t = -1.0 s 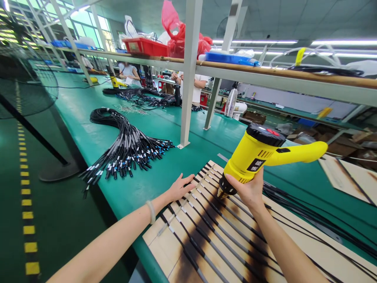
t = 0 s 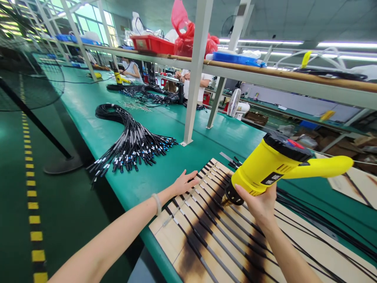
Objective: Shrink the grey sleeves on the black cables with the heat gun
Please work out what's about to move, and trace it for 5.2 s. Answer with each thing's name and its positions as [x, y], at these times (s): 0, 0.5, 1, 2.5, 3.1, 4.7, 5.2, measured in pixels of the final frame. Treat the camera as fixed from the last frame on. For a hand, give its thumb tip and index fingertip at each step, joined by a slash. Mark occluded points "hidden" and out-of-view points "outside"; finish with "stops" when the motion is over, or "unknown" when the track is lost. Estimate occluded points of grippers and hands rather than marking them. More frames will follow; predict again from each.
yellow heat gun: [273, 165] [271, 165] [266, 163] hidden [281, 176] [266, 168] [267, 170]
left hand: [199, 180]/[200, 173] [199, 180]/[200, 173] [199, 181]/[200, 173] [199, 180]/[200, 173] [194, 182]/[192, 172] [191, 190]/[193, 181] [190, 190]/[193, 181]
right hand: [235, 184]/[257, 168] [233, 184]/[254, 167] [228, 184]/[250, 165] unknown

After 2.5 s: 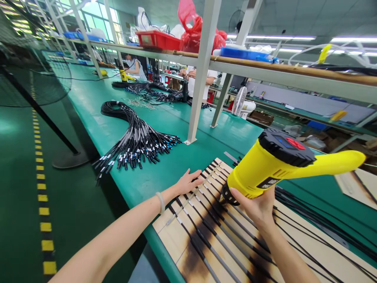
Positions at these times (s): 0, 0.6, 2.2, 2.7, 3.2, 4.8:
yellow heat gun: hidden [292, 179] [275, 169] [276, 172] [277, 175] [281, 177]
left hand: [203, 179]/[204, 172] [198, 181]/[196, 171] [194, 189]/[197, 180] [194, 189]/[196, 180] [194, 189]/[197, 181] [192, 189]/[192, 177]

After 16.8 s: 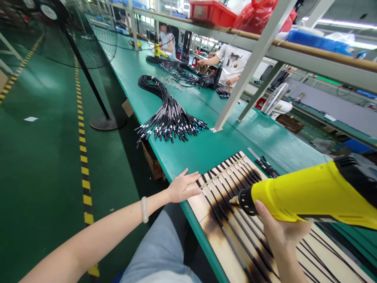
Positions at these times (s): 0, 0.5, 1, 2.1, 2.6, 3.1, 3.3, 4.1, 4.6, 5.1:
yellow heat gun: hidden [319, 189] hidden hidden outside outside outside outside outside outside
left hand: [202, 192]/[203, 176] [202, 190]/[202, 175] [197, 184]/[200, 169] stops

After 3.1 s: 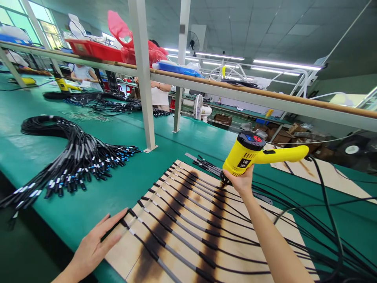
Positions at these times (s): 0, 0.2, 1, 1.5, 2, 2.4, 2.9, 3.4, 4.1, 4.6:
yellow heat gun: [247, 154] [246, 153] [248, 153] [249, 153] [242, 156] [248, 157] [249, 158] [245, 163] [254, 163] [252, 164]
right hand: [224, 169]/[241, 162] [223, 170]/[240, 161] [225, 170]/[244, 162] [226, 170]/[245, 162] [219, 174]/[237, 163] [224, 175]/[243, 166] [225, 176]/[245, 166] [221, 182]/[240, 169] [227, 182]/[248, 170] [224, 184]/[244, 171]

